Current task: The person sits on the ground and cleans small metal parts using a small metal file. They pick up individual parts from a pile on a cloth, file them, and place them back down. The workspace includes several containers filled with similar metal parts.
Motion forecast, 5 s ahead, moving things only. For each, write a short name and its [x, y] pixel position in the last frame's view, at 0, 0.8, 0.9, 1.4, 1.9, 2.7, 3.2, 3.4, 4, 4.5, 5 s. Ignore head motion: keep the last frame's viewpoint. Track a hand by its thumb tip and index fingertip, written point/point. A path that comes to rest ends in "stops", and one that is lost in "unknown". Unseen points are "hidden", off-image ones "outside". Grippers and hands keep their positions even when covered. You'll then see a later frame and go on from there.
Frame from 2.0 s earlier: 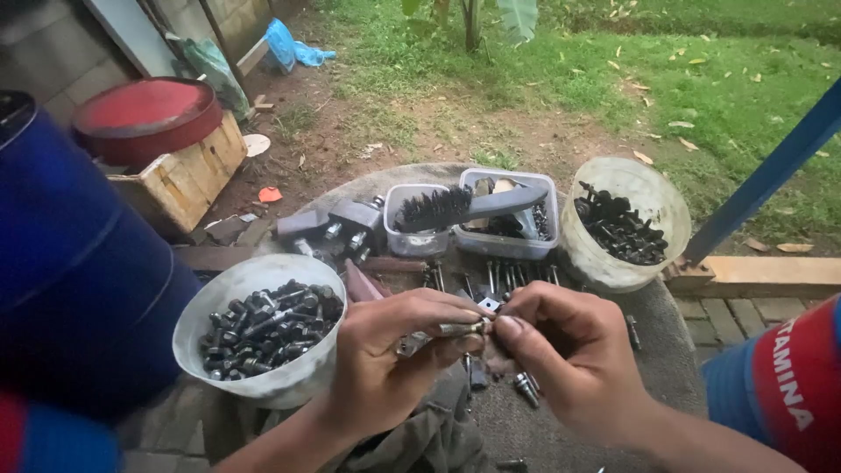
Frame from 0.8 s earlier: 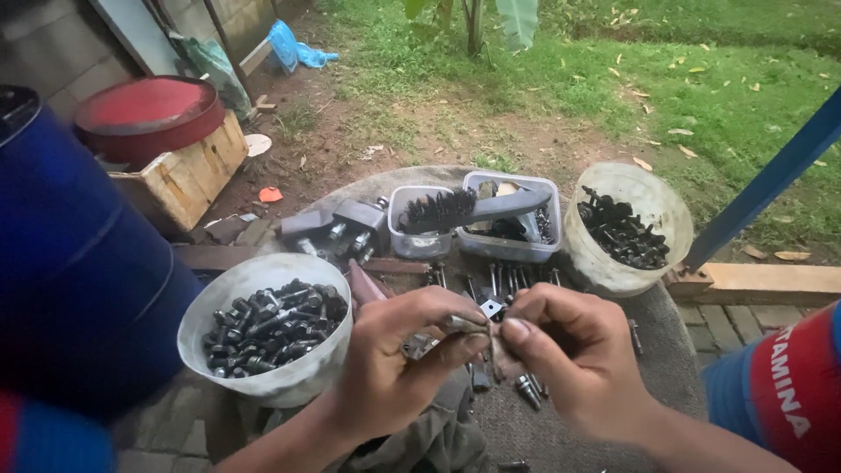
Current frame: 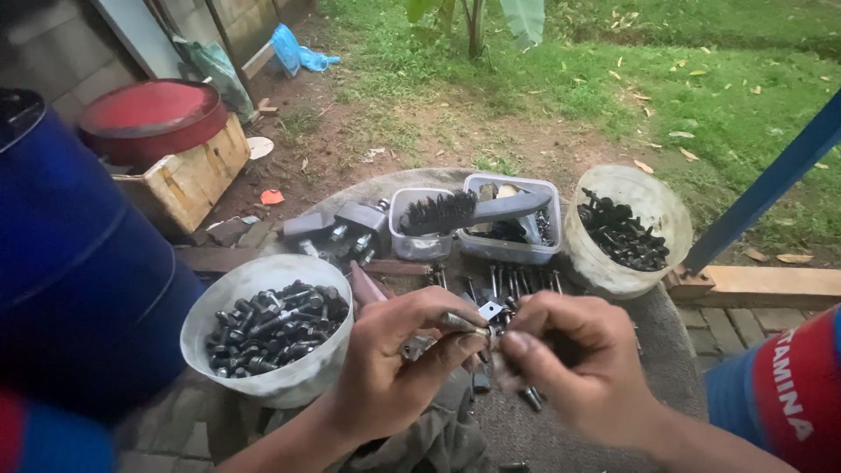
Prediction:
silver hex bolt: [469, 326] [473, 331] [473, 329] [475, 327] [474, 324] [456, 304] [460, 313] [464, 316] [478, 334] [486, 332] [495, 330]
small brown sandpaper piece: [506, 364] [512, 368] [510, 375] [502, 365] [505, 356] [488, 328] [485, 338] [487, 330] [505, 310] [504, 318] [520, 300]
left hand: [479, 342]/[482, 327] [482, 346]/[490, 335] [485, 348]/[487, 342] [485, 342]/[496, 340] [479, 337]/[496, 337] [451, 321]/[477, 281] [460, 320]/[469, 309] [462, 326]/[469, 309] [491, 341]/[470, 368] [483, 344]/[474, 352] [485, 341]/[477, 360]
right hand: [507, 336]/[512, 360] [514, 342]/[529, 368] [508, 345]/[537, 366] [504, 348]/[528, 369] [505, 339]/[520, 369] [493, 328]/[493, 338] [480, 328]/[459, 304] [486, 319]/[469, 308] [507, 312]/[498, 315] [501, 322]/[487, 310] [532, 283]/[509, 311]

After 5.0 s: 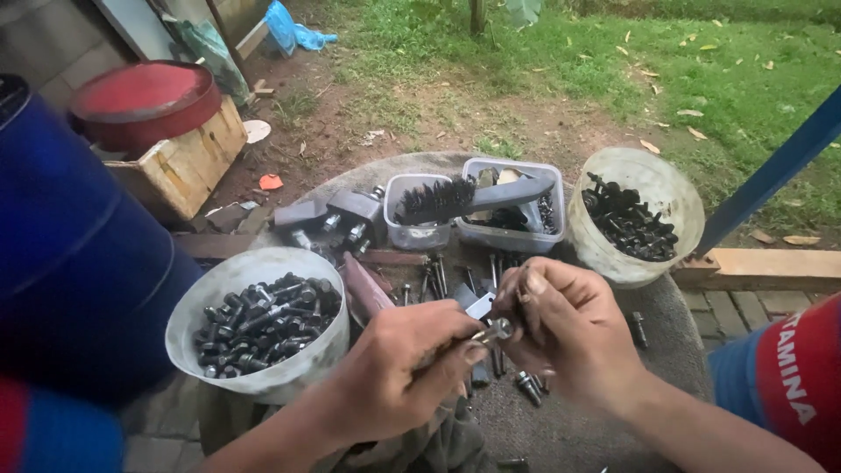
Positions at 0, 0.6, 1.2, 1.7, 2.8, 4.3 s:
small brown sandpaper piece: [515, 300] [496, 327] [484, 326] [481, 321] [477, 323] [503, 318]
left hand: [476, 347]/[468, 365] [475, 349]/[476, 340] [457, 345]/[433, 361] [469, 345]/[435, 366] [470, 341]/[441, 364] [468, 343]/[454, 353]
right hand: [528, 282]/[504, 310] [498, 322]/[506, 352] [477, 324]/[478, 329] [479, 313]/[491, 346] [478, 320]/[478, 343] [485, 293]/[539, 330]

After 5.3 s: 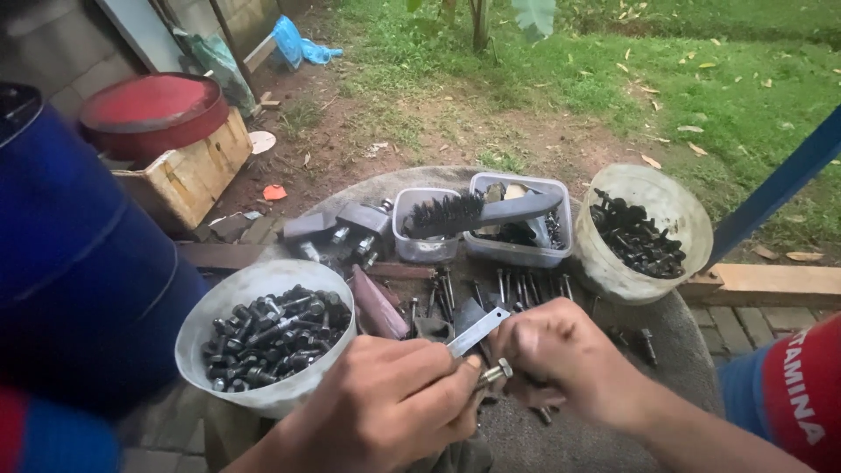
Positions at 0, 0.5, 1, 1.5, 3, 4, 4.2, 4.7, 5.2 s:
silver hex bolt: [493, 374] [492, 371] [476, 350] [396, 327] hidden hidden hidden hidden hidden
dirty olive-gray rag: [453, 460] [453, 460] [453, 460] [453, 460] [477, 421] [465, 405] [466, 398] [455, 316] [471, 295]
left hand: [475, 376]/[468, 374] [472, 376]/[457, 378] [453, 349]/[458, 339] [389, 340]/[390, 321] [450, 391]/[439, 380] [449, 384]/[439, 395] [455, 380]/[446, 391] [448, 298]/[438, 290] [457, 300]/[449, 300]
right hand: [517, 336]/[530, 387] [514, 333]/[502, 389] [497, 320]/[499, 362] [451, 447]/[446, 393] [465, 344]/[453, 343] [456, 377]/[458, 354] [465, 372]/[463, 356] [464, 297]/[459, 263] [468, 325]/[466, 288]

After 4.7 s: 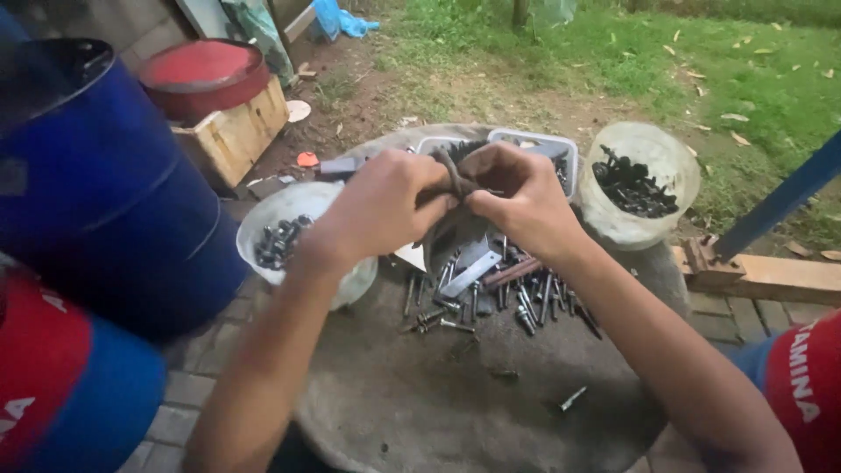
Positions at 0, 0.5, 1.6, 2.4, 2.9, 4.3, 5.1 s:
silver hex bolt: hidden hidden [464, 214] [376, 187] hidden hidden hidden
dirty olive-gray rag: [452, 210] [470, 206] [477, 229] [506, 232] [393, 388] stops
left hand: [450, 204]/[442, 199] [458, 214]/[452, 215] [460, 214]/[456, 219] [371, 201]/[356, 204] [427, 234]/[421, 214] [540, 312]/[545, 300] [596, 306]/[593, 298]
right hand: [462, 202]/[460, 175] [464, 228]/[465, 200] [481, 216]/[481, 210] [504, 203]/[505, 201] [491, 240]/[486, 234] [537, 240]/[554, 243] [571, 265]/[616, 279]

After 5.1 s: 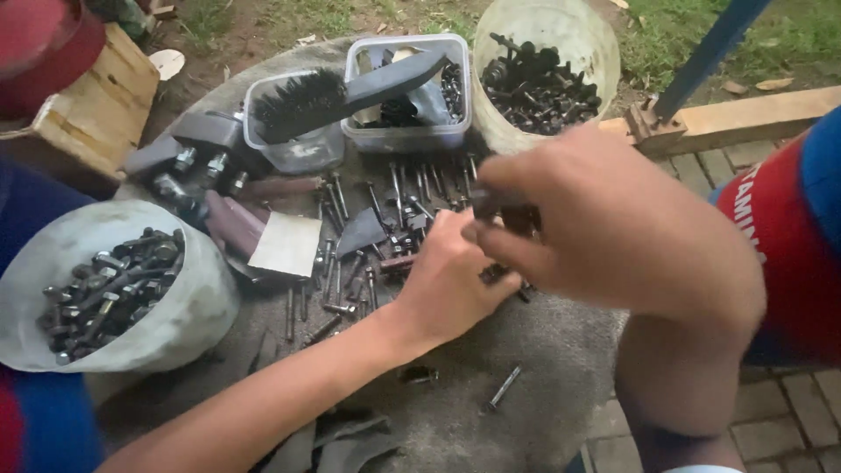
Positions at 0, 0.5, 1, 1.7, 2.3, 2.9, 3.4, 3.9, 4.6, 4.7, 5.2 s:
flat metal file with a hole: hidden hidden [386, 334] [349, 193] [270, 246] [200, 292] [240, 291] [238, 298] [223, 314] [224, 316] [305, 297]
dark flanged hex bolt: [495, 273] [428, 313] [332, 381] [252, 356] [226, 343] [193, 323] [179, 318] [212, 311] [224, 317] [227, 320] [222, 297]
left hand: [522, 268]/[517, 260] [424, 362]/[418, 337] [338, 393]/[310, 368] [266, 394]/[235, 337] [248, 367]/[196, 336] [222, 340]/[153, 338] [182, 343]/[159, 352] [205, 336]/[194, 336] [224, 336]/[203, 334] [237, 335]/[205, 336] [231, 314]/[195, 320]
right hand: [471, 241]/[530, 252] [455, 321]/[441, 320] [366, 372]/[385, 345] [431, 71]/[381, 113] [321, 299]/[324, 300] [275, 308]/[252, 307] [295, 292]/[269, 245] [292, 303]/[266, 269] [274, 309]/[273, 295] [283, 305]/[284, 291] [322, 300]/[305, 281]

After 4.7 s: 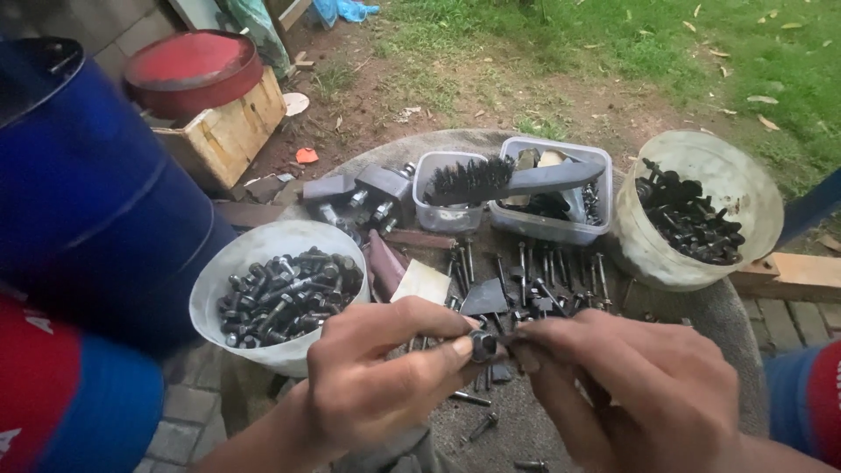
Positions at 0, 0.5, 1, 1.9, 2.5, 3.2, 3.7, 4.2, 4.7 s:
flat metal file with a hole: [523, 344] [557, 346] [531, 328] [532, 334] [527, 338] [528, 340] [529, 341] [519, 337] [520, 339]
dark flanged hex bolt: [481, 346] [474, 325] [478, 324] [491, 335] [497, 341] [502, 373] [479, 337] stops
left hand: [485, 360]/[462, 354] [476, 341]/[451, 337] [469, 332]/[449, 346] [486, 354]/[465, 331] [483, 368]/[482, 325] [485, 397]/[507, 361] [471, 360]/[473, 324] [478, 356]/[473, 329] [482, 358]/[472, 332]
right hand: [523, 346]/[526, 334] [527, 349]/[519, 329] [519, 341]/[498, 325] [519, 351]/[501, 330] [530, 357]/[510, 333] [567, 360]/[527, 356] [529, 361]/[504, 336] [519, 357]/[497, 325] [527, 362]/[502, 332]

